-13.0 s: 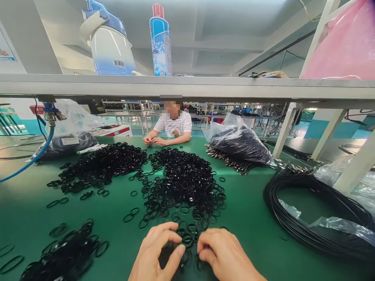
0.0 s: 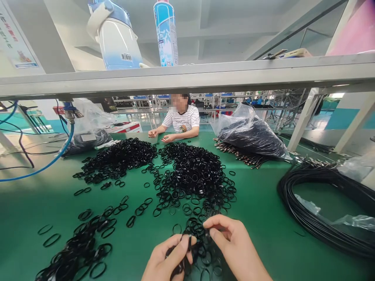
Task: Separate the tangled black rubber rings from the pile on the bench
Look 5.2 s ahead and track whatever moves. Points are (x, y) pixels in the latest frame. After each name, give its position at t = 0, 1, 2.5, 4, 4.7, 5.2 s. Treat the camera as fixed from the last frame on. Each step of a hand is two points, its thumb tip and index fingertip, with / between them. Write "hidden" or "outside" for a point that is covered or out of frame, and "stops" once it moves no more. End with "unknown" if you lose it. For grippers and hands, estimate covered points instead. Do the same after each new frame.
bunch of black rubber rings: (180, 258) (186, 252) (174, 255) (177, 254) (174, 247) (178, 250)
black rubber ring: hidden hidden hidden (202, 241) (198, 251) (209, 238)
left hand: (193, 234)/(192, 258) (197, 240)/(196, 261) (185, 229)/(181, 256) (193, 245)/(194, 249) (187, 240)/(187, 242) (191, 239)/(192, 247)
right hand: (210, 229)/(204, 229) (206, 241)/(200, 240) (205, 234)/(206, 230) (207, 239)/(198, 239) (203, 251)/(196, 257) (208, 238)/(207, 243)

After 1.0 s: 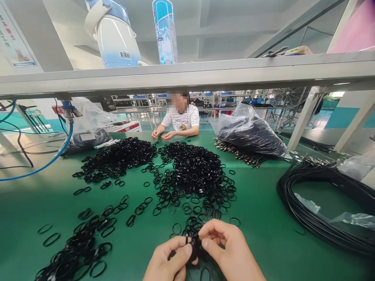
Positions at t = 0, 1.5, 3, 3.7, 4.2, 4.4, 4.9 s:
bunch of black rubber rings: (186, 251) (174, 254) (176, 253) (173, 246) (177, 249) (173, 244) (182, 256)
black rubber ring: hidden hidden (202, 240) (198, 250) (209, 237) (209, 231) (205, 239)
left hand: (196, 239)/(196, 260) (185, 228)/(181, 255) (192, 244)/(193, 248) (186, 239)/(187, 241) (191, 238)/(192, 247) (188, 233)/(188, 232) (197, 251)/(196, 263)
right hand: (206, 240)/(200, 239) (205, 233)/(206, 230) (207, 238)/(198, 238) (203, 250)/(196, 256) (208, 237)/(207, 242) (207, 228)/(207, 234) (209, 237)/(203, 243)

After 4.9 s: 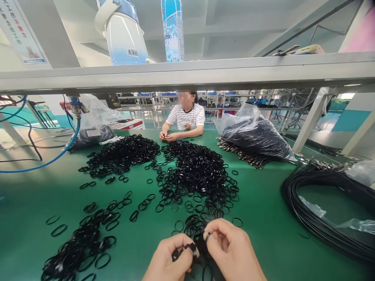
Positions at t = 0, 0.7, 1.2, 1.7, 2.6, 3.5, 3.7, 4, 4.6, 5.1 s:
bunch of black rubber rings: (185, 252) (185, 260) (189, 253) (183, 252) (176, 267) (189, 267) (190, 261) (181, 254) (187, 243) (179, 246)
left hand: (199, 248)/(198, 260) (191, 234)/(203, 248) (202, 243)/(200, 262) (199, 242)/(200, 249) (190, 226)/(200, 237) (202, 242)/(205, 256) (203, 247)/(198, 256) (194, 235)/(195, 245) (197, 245)/(194, 227) (198, 243)/(190, 225)
right hand: (211, 235)/(206, 240) (193, 261)/(191, 255) (202, 241)/(202, 251) (214, 219)/(214, 227) (207, 232)/(203, 218) (209, 236)/(203, 242) (206, 242)/(201, 250) (219, 221)/(213, 225) (208, 233)/(206, 243) (208, 241)/(200, 246)

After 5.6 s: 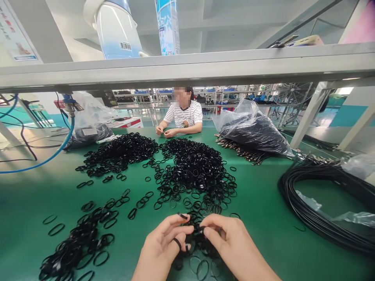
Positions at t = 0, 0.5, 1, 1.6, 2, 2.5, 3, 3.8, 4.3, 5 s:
bunch of black rubber rings: (180, 245) (177, 252) (180, 253) (189, 236) (189, 237) (188, 237) (187, 237) (182, 245) stops
left hand: (187, 234)/(188, 219) (189, 242)/(190, 252) (182, 237)/(193, 254) (190, 243)/(198, 246) (192, 243)/(196, 247) (192, 236)/(196, 241) (191, 236)/(195, 241) (173, 219)/(172, 230) (190, 235)/(194, 238) (175, 227)/(180, 226)
right hand: (208, 229)/(201, 237) (215, 210)/(212, 211) (215, 213)/(212, 216) (213, 220)/(206, 225) (209, 234)/(208, 240) (211, 234)/(206, 238) (208, 225)/(202, 234) (214, 219)/(212, 229) (204, 233)/(201, 241) (230, 207)/(217, 206)

